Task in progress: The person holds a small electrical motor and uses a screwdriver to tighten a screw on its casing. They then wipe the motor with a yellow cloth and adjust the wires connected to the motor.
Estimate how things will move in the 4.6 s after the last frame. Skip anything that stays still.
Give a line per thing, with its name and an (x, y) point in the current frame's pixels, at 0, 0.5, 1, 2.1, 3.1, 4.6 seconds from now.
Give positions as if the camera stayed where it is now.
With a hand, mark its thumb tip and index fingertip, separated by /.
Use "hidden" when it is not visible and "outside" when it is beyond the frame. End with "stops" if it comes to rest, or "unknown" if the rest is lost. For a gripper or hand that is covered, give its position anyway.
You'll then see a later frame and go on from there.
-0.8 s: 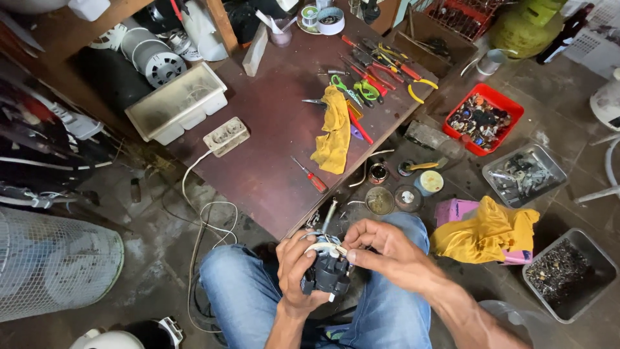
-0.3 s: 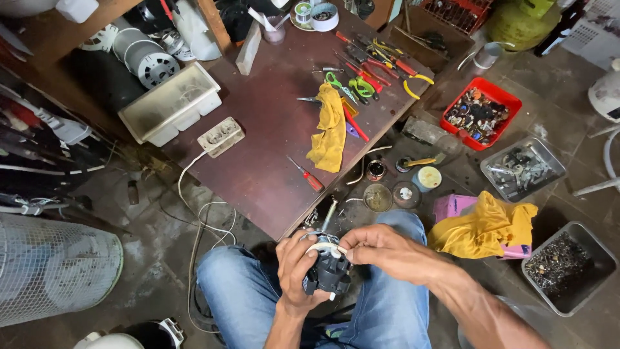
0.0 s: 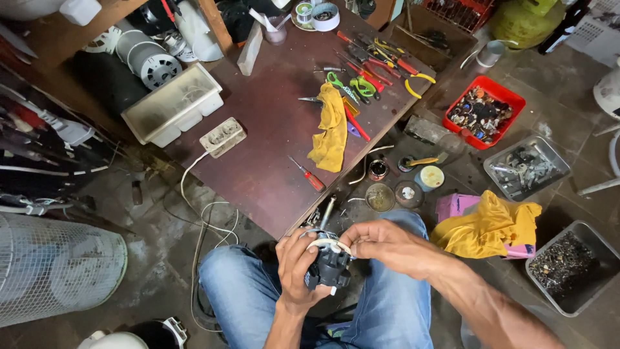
small silver electric motor with black gearbox and wires: (326, 260) (324, 256) (323, 259) (323, 256) (319, 256) (286, 224)
left hand: (330, 280)/(315, 251) (330, 270)/(308, 246) (337, 275)/(310, 248) (344, 269)/(311, 246) (344, 270)/(304, 243) (251, 232)/(279, 199)
right hand: (350, 254)/(341, 254) (339, 241)/(341, 233) (344, 251)/(333, 238) (344, 245)/(336, 236) (332, 228)/(332, 233) (374, 208)/(367, 197)

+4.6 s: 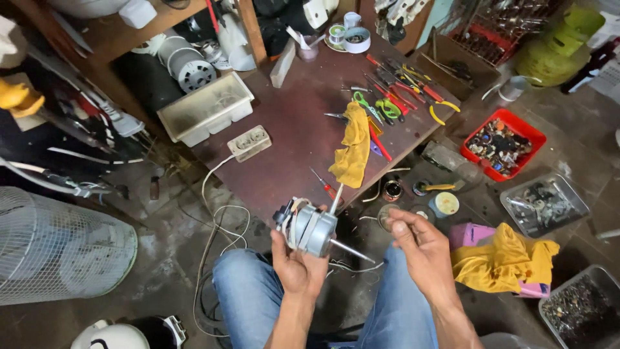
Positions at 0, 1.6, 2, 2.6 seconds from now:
small silver electric motor with black gearbox and wires: (308, 229) (338, 146) (301, 149) (299, 167)
left hand: (274, 232)/(303, 204) (348, 144)/(339, 155) (308, 149)/(305, 154) (289, 173)/(278, 174)
right hand: (398, 222)/(390, 211) (358, 147)/(349, 132) (306, 134)/(297, 131) (319, 188)/(323, 161)

